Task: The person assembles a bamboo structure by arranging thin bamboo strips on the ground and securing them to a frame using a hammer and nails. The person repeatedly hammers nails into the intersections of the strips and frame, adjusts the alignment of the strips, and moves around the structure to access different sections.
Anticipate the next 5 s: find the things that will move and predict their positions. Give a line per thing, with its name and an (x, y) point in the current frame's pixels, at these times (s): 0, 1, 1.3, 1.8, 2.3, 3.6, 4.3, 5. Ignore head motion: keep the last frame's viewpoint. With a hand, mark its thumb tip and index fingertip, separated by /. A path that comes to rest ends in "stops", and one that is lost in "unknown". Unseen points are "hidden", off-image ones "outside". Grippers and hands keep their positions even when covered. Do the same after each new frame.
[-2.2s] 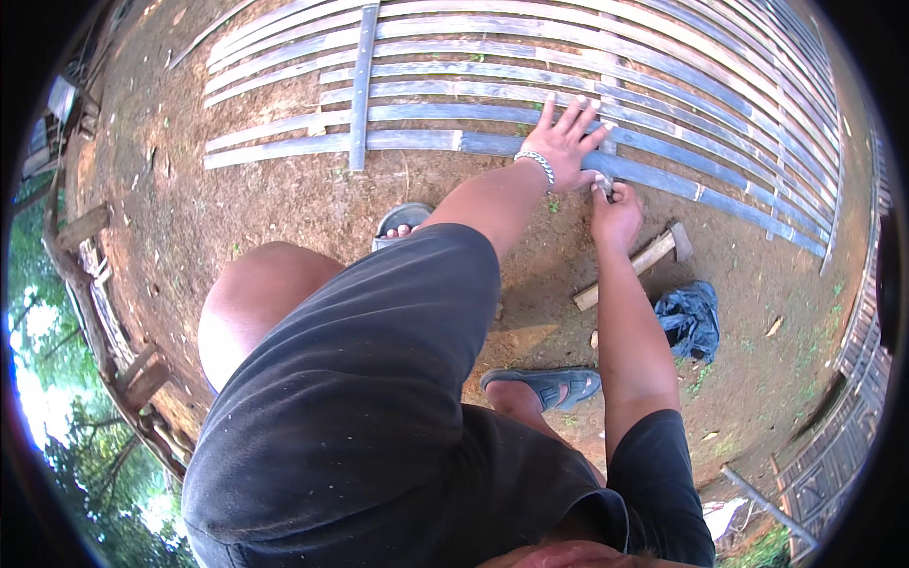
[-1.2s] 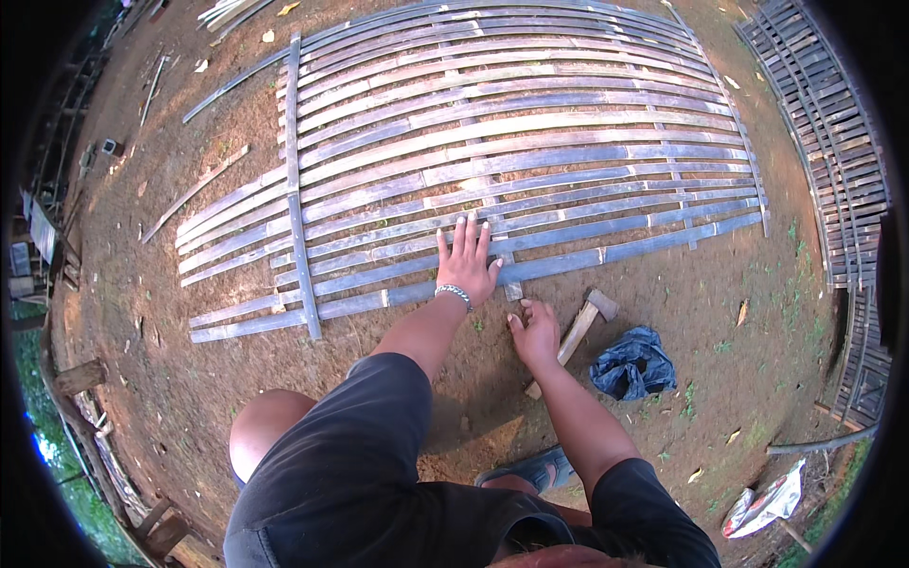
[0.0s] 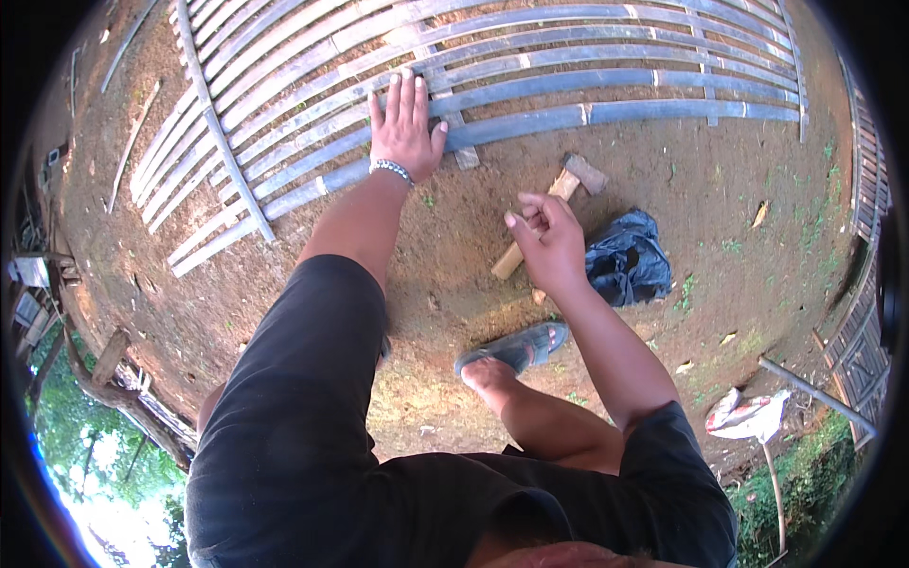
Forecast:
small metal nail: hidden hidden hidden hidden hidden (490, 238) (448, 134) (452, 139)
left hand: (443, 124)/(418, 81) (453, 121)/(445, 85) (452, 119)/(446, 84) (452, 121)/(446, 86) (452, 122)/(444, 87) (488, 251)/(489, 239) (464, 136)/(460, 131) (467, 137)/(464, 133)
right hand: (512, 226)/(523, 205) (611, 267)/(615, 271) (616, 274)/(631, 259) (627, 244)/(629, 239) (625, 248)/(625, 243) (496, 242)/(507, 220) (511, 242)/(527, 230) (515, 246)/(547, 236)

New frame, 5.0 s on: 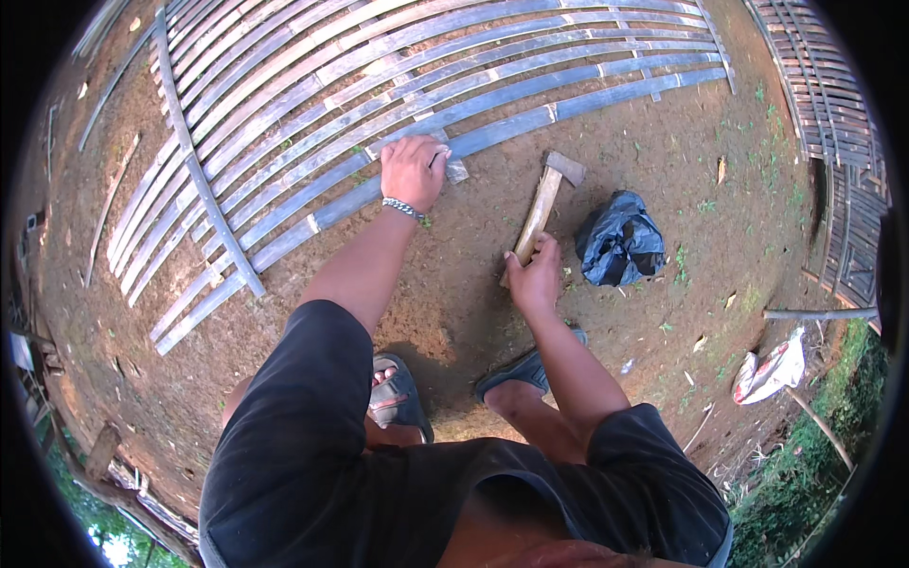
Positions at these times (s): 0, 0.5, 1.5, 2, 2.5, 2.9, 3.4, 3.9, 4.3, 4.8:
wooden-handled hatchet: (541, 210) (543, 212) (477, 184) (480, 180) (481, 182) (483, 175) (476, 185) (501, 190) (489, 187) (482, 186)
left hand: (447, 154)/(443, 151) (444, 153)/(442, 150) (442, 154)/(442, 151) (443, 153)/(442, 152) (444, 155)/(443, 155) (444, 151)/(441, 151) (443, 153)/(440, 153) (416, 147)/(420, 129) (410, 138)/(380, 106) (411, 141)/(380, 109)
right hand: (512, 256)/(540, 238) (519, 252)/(533, 235) (492, 236)/(501, 207) (493, 231)/(503, 197) (495, 235)/(503, 201) (493, 228)/(503, 193) (496, 235)/(503, 201) (507, 245)/(520, 212) (495, 239)/(508, 207) (495, 234)/(505, 204)

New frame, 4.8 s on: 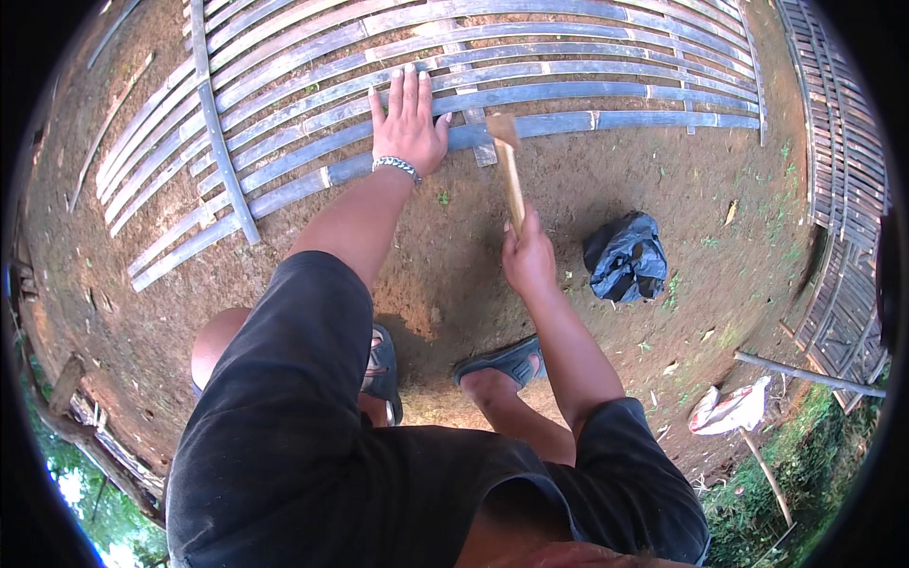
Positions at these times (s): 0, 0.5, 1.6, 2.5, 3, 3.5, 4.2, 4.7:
wooden-handled hatchet: (510, 176) (529, 169) (507, 180) (544, 247) (550, 258) stops
right hand: (512, 227)/(528, 199) (513, 221)/(536, 195) (504, 228)/(517, 212) (540, 293)/(560, 267) (641, 281)/(639, 270) (630, 235)/(622, 237) (627, 248)/(628, 244) (621, 250)/(618, 244)

